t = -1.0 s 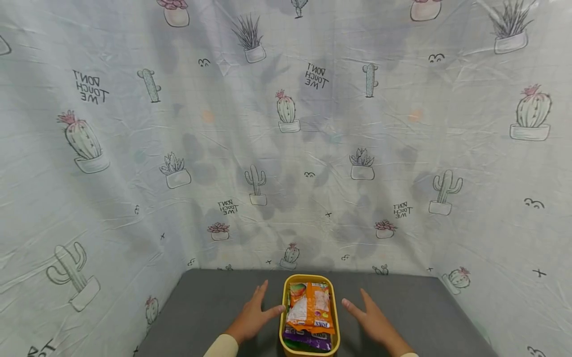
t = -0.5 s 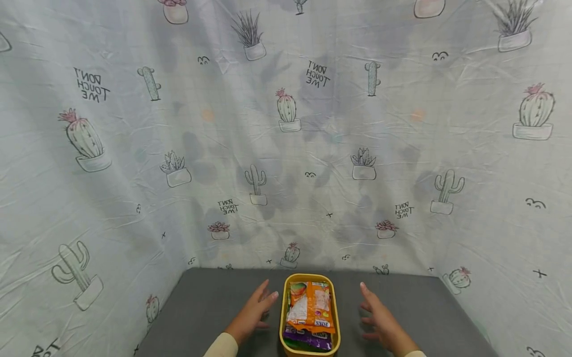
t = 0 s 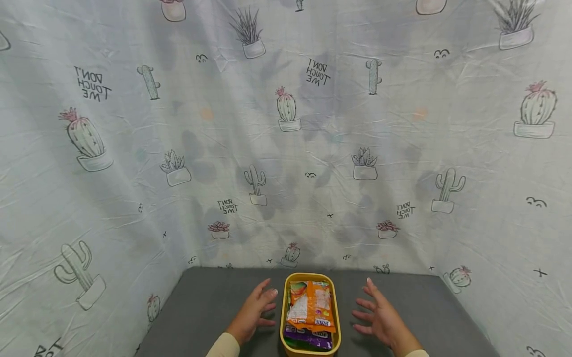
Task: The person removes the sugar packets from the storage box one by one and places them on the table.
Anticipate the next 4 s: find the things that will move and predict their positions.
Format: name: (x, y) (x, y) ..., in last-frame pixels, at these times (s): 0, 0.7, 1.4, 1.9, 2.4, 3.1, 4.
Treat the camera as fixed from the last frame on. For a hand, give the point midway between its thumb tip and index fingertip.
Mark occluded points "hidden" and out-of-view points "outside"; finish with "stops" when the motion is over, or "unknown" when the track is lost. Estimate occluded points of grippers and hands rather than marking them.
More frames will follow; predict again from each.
left hand: (268, 285) (278, 301) (283, 314) stops
right hand: (365, 288) (352, 288) (345, 286) (338, 284) (328, 283) (323, 280) (321, 287)

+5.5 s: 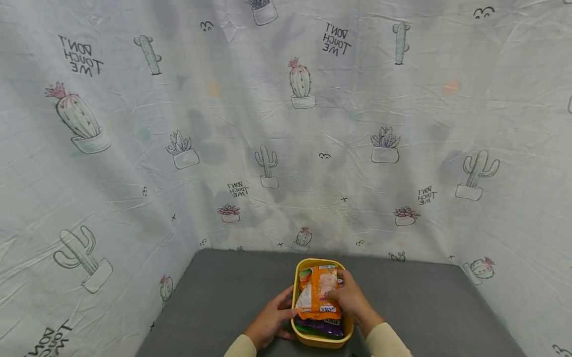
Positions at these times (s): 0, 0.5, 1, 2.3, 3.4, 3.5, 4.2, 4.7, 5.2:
orange sugar packet: (318, 292) (320, 290) (326, 288) (347, 282) (371, 281) (373, 281) (379, 288) (384, 290) (385, 292)
right hand: (327, 284) (330, 282) (337, 280) (359, 277) (386, 276) (387, 277) (394, 283) (399, 285) (400, 287)

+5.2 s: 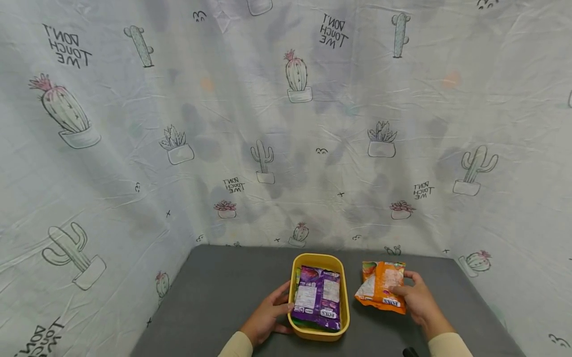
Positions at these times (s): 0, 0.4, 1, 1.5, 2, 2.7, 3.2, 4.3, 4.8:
right hand: (395, 281) (394, 282) (396, 284) (401, 289) (408, 283) (396, 279) (381, 273) (354, 271) (347, 272)

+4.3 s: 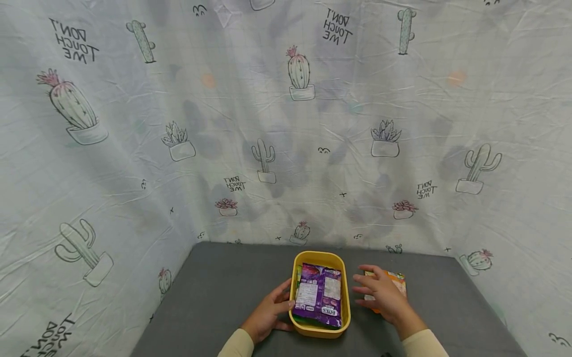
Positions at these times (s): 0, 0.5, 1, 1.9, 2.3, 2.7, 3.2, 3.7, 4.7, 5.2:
right hand: (355, 272) (347, 272) (341, 274) (329, 276) (325, 279) stops

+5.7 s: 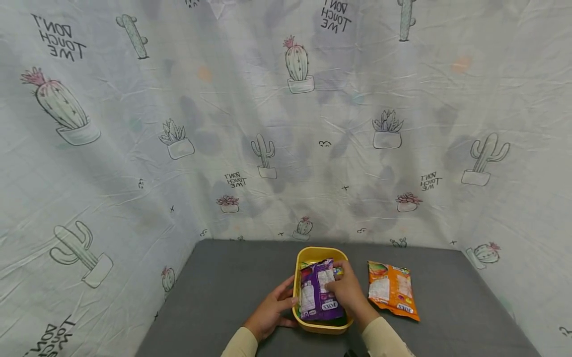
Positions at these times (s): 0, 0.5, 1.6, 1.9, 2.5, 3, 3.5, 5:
purple sugar packet: (320, 291) (323, 291) (334, 285) (336, 282) (343, 280) (351, 277) (359, 276) (381, 278)
right hand: (327, 278) (329, 280) (343, 273) (346, 271) (354, 270) (363, 267) (371, 267) (395, 269)

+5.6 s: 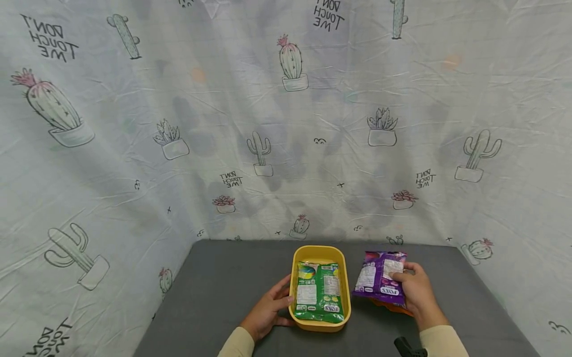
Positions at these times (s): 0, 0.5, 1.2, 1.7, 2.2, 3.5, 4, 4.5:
right hand: (394, 268) (395, 274) (398, 279) (405, 285) (406, 287) (398, 269) (392, 267) (383, 268)

